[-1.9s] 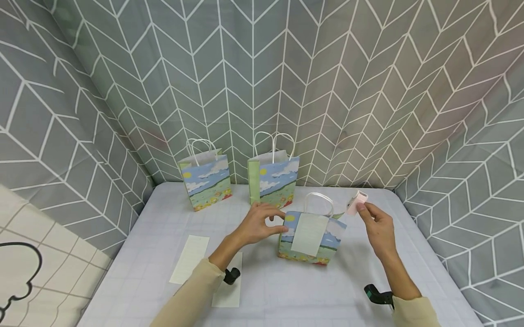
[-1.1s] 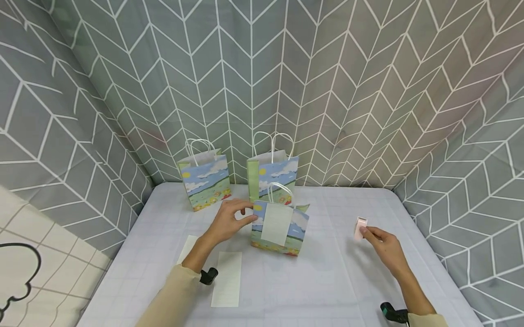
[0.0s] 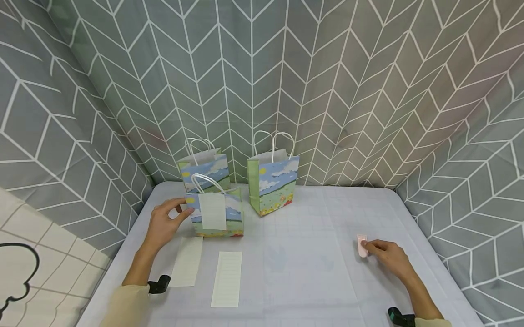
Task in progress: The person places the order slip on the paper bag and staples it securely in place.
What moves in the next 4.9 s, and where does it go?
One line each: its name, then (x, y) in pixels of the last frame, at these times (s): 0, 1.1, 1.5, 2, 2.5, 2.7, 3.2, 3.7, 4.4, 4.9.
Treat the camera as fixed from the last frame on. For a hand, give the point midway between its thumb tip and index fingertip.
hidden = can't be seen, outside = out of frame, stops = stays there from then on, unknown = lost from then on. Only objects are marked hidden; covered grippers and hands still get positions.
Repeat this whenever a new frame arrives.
landscape-print paper bag with stapled slip: (216, 213) (165, 211) (157, 213) (147, 213) stops
left hand: (187, 208) (128, 211) (118, 213) (108, 216) (104, 212) (96, 210) (130, 212) (203, 244) (224, 265) (223, 267)
right hand: (365, 247) (371, 248) (372, 246) (372, 246) (371, 233) (363, 222) (334, 205) (306, 193) (293, 187) (289, 190)

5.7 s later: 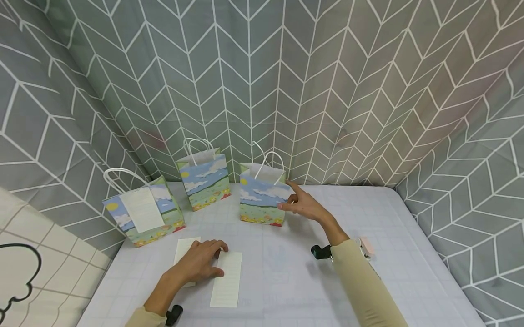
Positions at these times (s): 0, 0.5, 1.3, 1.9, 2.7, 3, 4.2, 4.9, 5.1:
landscape-print paper bag: (265, 196) (265, 199) (267, 206) (266, 210) (266, 219) (267, 220) (267, 222) stops
white order slip: (226, 279) (226, 278) (243, 256) (258, 232) (268, 220) stops
left hand: (224, 266) (224, 261) (236, 242) (248, 225) (256, 209) (256, 208) (259, 201) (258, 206) (258, 205)
right hand: (280, 193) (283, 196) (289, 210) (285, 213) (282, 218) (283, 220) (279, 214) (277, 210) (277, 210)

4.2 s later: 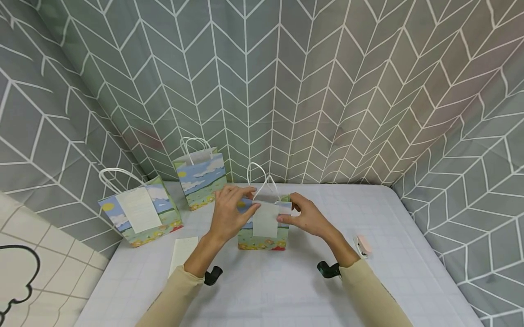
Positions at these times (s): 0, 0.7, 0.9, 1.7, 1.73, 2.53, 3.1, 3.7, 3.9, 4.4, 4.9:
right hand: (277, 213) (275, 209) (275, 209) (274, 209) (275, 208) (275, 209) (275, 209) (275, 209) (275, 210) (278, 208) (311, 214)

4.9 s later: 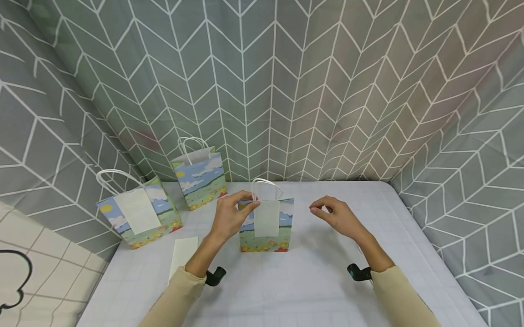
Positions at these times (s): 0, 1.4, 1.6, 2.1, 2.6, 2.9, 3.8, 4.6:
small pink stapler: hidden (362, 241) (362, 241) (362, 242) (356, 237) (342, 231) (291, 182) (266, 190)
right hand: (310, 212) (362, 238) (362, 240) (361, 242) (354, 237) (339, 230) (288, 182) (263, 191)

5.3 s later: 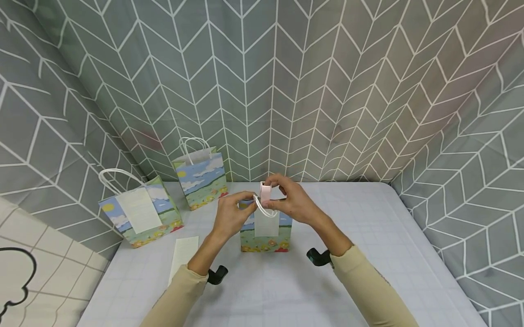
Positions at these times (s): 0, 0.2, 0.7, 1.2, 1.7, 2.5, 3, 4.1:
right hand: (262, 198) (262, 199) (261, 195) (262, 198) (261, 198) (262, 200) (263, 204) (264, 208)

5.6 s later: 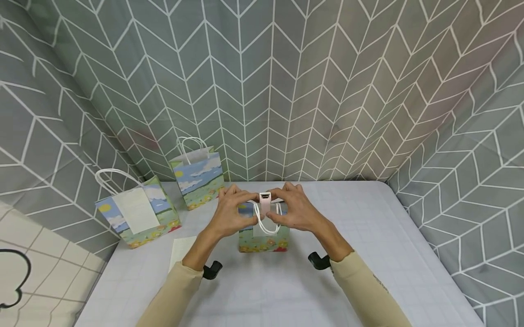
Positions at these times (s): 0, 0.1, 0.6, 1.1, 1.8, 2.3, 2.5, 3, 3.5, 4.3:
landscape-print paper bag: (264, 226) (263, 226) (265, 225) (266, 227) (262, 218) (260, 206) (261, 200) (262, 194) (264, 190) (266, 186)
white order slip: (264, 223) (264, 222) (266, 221) (267, 221) (262, 211) (261, 200) (262, 194) (263, 188) (265, 182) (267, 179)
small pink stapler: (265, 203) (265, 203) (268, 198) (273, 193) (302, 187) (318, 211) (320, 223) (321, 242) (323, 250) (323, 252)
left hand: (260, 208) (259, 208) (258, 207) (250, 208) (244, 201) (243, 190) (244, 184) (246, 177) (248, 172) (246, 166)
right hand: (264, 208) (264, 207) (266, 205) (270, 198) (300, 192) (316, 216) (320, 229) (323, 246) (324, 256) (325, 257)

